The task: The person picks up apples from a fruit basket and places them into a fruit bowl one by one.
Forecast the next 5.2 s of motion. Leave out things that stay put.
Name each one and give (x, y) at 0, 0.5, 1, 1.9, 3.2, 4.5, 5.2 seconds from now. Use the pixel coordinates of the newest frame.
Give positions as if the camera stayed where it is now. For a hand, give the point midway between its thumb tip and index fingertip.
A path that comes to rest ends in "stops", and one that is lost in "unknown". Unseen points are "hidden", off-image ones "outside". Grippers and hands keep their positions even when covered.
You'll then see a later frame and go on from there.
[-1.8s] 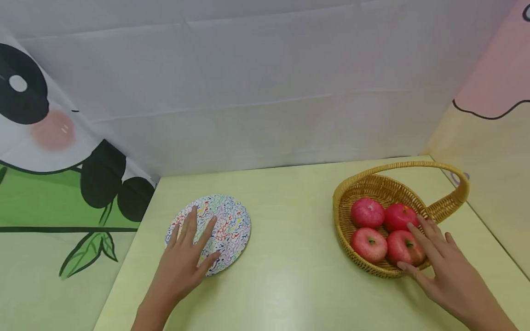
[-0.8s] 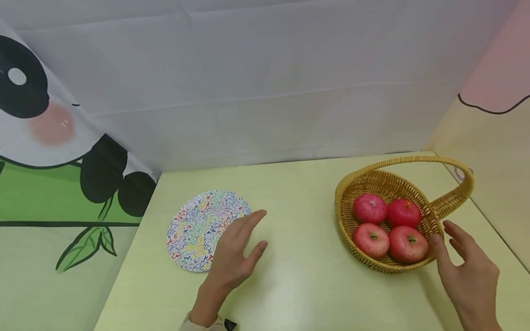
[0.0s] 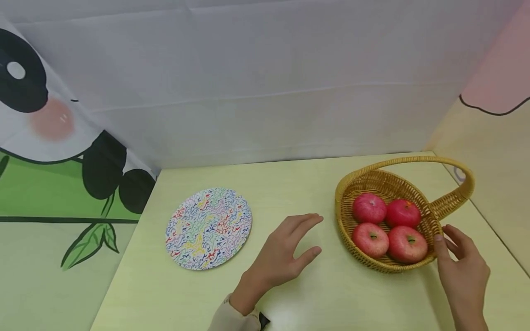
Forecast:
small pale red apple: (370, 240) (370, 240) (370, 240) (370, 240) (374, 242) (385, 241) (381, 249)
left hand: (314, 233) (334, 231) (360, 231) (371, 235) (375, 245) (386, 243) (383, 254)

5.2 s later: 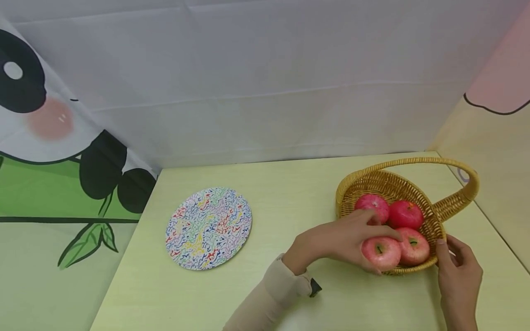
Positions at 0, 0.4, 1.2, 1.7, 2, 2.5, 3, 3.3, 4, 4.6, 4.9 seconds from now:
small pale red apple: (381, 251) (364, 248) (322, 233) (302, 226) (288, 217) (261, 205) (228, 199) (215, 199) (200, 209) (201, 212) (202, 213)
left hand: (383, 256) (367, 255) (326, 238) (306, 227) (292, 215) (263, 200) (228, 192) (213, 192) (195, 201) stops

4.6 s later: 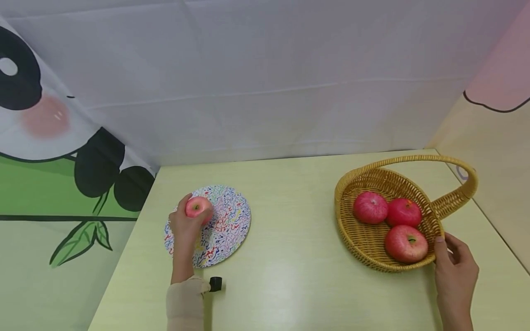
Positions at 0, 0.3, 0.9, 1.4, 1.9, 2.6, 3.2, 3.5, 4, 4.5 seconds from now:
left hand: (192, 202) (194, 203) (191, 205) (193, 205) (199, 203) (237, 203) (275, 211) (294, 219) (325, 231) (361, 238)

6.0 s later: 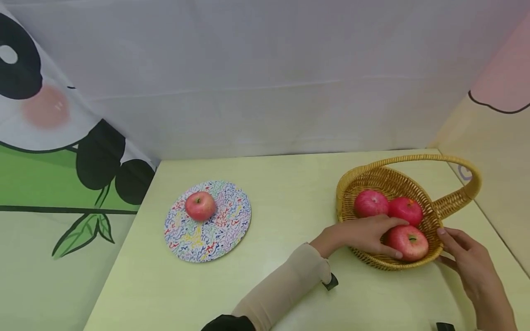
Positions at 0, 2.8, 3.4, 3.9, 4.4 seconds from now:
large pale red apple: (407, 243) (407, 243) (410, 242) (407, 240) (394, 244)

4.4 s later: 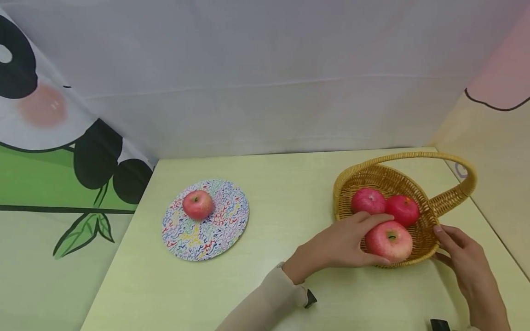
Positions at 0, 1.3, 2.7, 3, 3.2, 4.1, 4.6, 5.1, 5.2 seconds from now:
large pale red apple: (389, 242) (301, 219) (234, 209) stops
left hand: (384, 240) (293, 220) (226, 208) (224, 206) (224, 206) (223, 205) (222, 208) (229, 209) (237, 208)

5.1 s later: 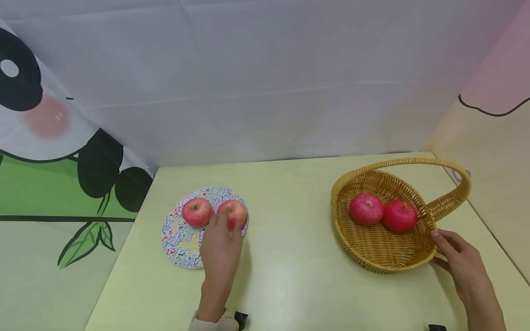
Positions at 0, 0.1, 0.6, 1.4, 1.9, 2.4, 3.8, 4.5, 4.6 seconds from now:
left hand: (228, 216) (236, 214) (286, 211) (362, 224) (368, 211) (365, 204) (364, 205) (369, 204) (371, 205)

